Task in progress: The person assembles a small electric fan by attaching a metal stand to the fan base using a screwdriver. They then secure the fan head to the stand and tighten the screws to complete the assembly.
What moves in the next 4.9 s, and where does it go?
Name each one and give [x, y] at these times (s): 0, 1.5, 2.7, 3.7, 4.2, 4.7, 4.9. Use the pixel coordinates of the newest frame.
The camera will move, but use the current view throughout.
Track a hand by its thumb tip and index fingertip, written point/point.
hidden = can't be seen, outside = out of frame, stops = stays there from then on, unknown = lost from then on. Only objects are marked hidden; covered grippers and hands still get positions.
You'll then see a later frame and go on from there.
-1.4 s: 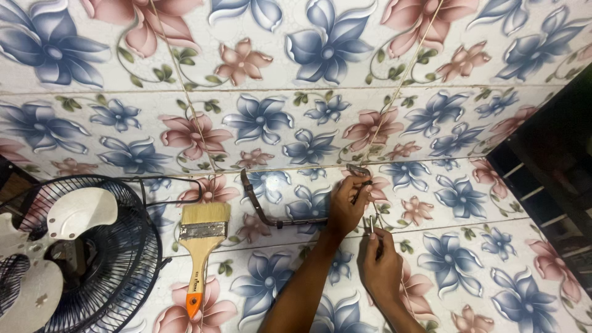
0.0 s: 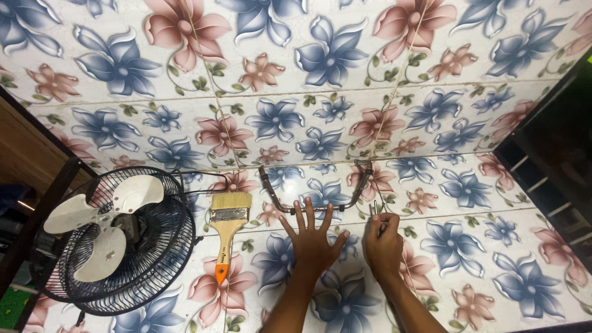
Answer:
black-handled screwdriver: [380, 222] [385, 174] [383, 173] [378, 172] [382, 176] stops
right hand: [375, 216]/[380, 219] [383, 176]/[391, 177] [380, 174]/[395, 175] [379, 176]/[389, 178] [385, 181]/[391, 173] [379, 176]/[395, 185] [378, 187]/[398, 171]

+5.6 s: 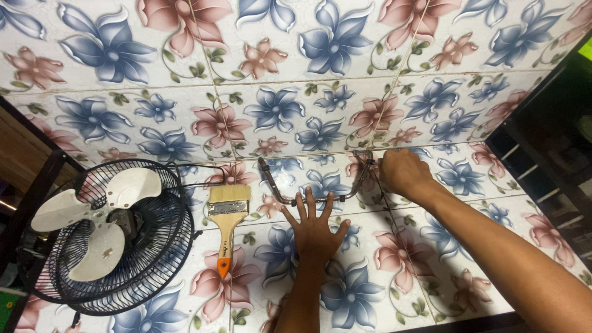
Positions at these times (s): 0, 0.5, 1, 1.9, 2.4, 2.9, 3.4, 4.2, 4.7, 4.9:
black-handled screwdriver: [379, 163] [385, 167] [384, 166] [382, 163] [385, 165] [383, 162] [399, 161] [372, 160] [347, 223] [348, 219]
right hand: [383, 169]/[391, 169] [401, 178]/[394, 166] [387, 163]/[400, 171] [381, 161]/[395, 160] [391, 174]/[392, 160] [383, 163]/[396, 161] [402, 152]/[398, 169] [368, 164]/[378, 164] [345, 228]/[352, 222] [345, 224]/[350, 219]

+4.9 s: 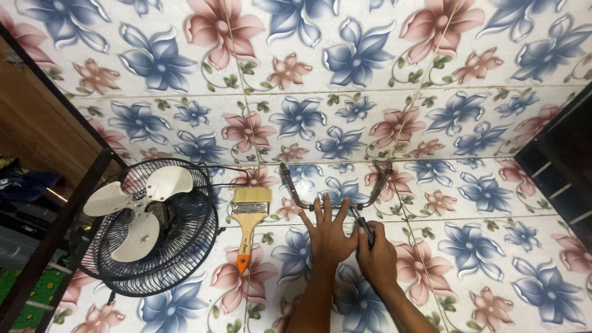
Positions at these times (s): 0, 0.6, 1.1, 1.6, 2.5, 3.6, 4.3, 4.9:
black-handled screwdriver: [364, 225] [359, 219] [358, 220] [354, 222] [308, 170] [297, 165] stops
left hand: [361, 229]/[345, 198] [311, 209]/[270, 175] [323, 211]/[282, 167] [321, 210]/[285, 167] [319, 208]/[280, 167] [319, 206]/[286, 175] stops
right hand: [361, 229]/[366, 225] [358, 225]/[366, 222] [356, 225]/[363, 221] [352, 226]/[359, 221] [309, 177]/[310, 167] [296, 168]/[309, 168] [307, 169]/[310, 164] [311, 171]/[307, 149]

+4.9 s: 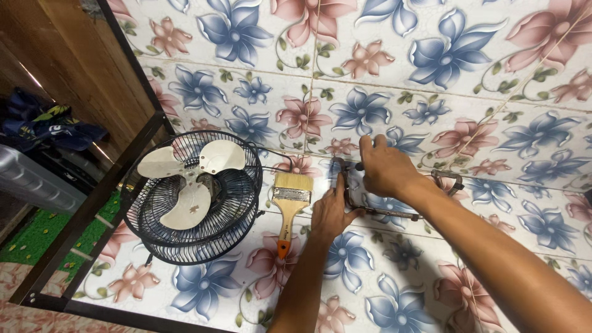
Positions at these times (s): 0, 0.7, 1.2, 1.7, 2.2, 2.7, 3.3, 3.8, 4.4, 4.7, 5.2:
right hand: [369, 174]/[368, 150] [355, 164]/[369, 168] [357, 168]/[360, 159] [349, 164]/[368, 156] [363, 167]/[366, 158] [350, 160]/[364, 161] [363, 170]/[363, 160] [354, 170]/[363, 161] [375, 175]/[366, 159] [366, 171]/[355, 161] [356, 167]/[367, 165]

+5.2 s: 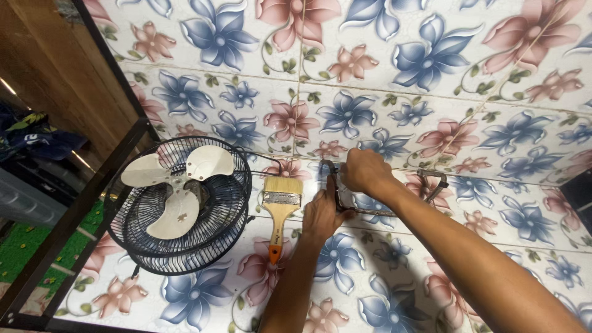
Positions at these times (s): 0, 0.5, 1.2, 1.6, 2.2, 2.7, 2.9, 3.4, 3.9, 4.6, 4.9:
black-handled screwdriver: [340, 168] [339, 168] [340, 171] [358, 178] [400, 225] [394, 224] [395, 226] [395, 225] [410, 218] [481, 207] [489, 200]
left hand: [355, 216]/[325, 175] [356, 215]/[326, 174] [357, 216]/[326, 176] [354, 214]/[329, 176] [345, 195]/[324, 167] [344, 179]/[340, 166] [344, 176]/[339, 168] [360, 199]/[342, 185] [406, 214]/[388, 185] [410, 220]/[398, 197] [414, 219]/[400, 196]
right hand: [344, 169]/[355, 167] [350, 174]/[348, 169] [344, 177]/[355, 175] [348, 175]/[361, 185] [394, 230]/[401, 214] [392, 230]/[397, 213] [392, 231]/[397, 214] [393, 228]/[398, 212] [407, 226]/[416, 219] [473, 208]/[477, 202] [486, 202]/[490, 198]

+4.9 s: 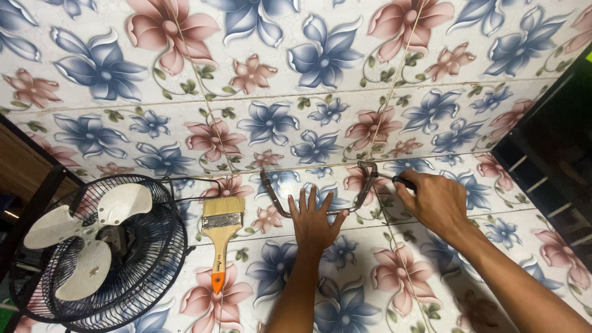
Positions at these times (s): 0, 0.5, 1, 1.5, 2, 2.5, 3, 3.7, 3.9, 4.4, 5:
black-handled screwdriver: [401, 181] [395, 180] [395, 179] [388, 176] [387, 174] [387, 174] [382, 174] [386, 175] [385, 174] [388, 174] [393, 177]
right hand: [397, 185]/[402, 180] [392, 185]/[398, 179] [393, 185]/[399, 179] [393, 180]/[399, 174] [392, 176]/[395, 172] [388, 180]/[394, 166] [389, 176]/[395, 176] [387, 180]/[395, 175] [386, 176]/[399, 177] [393, 176]/[397, 169] [391, 182]/[401, 163]

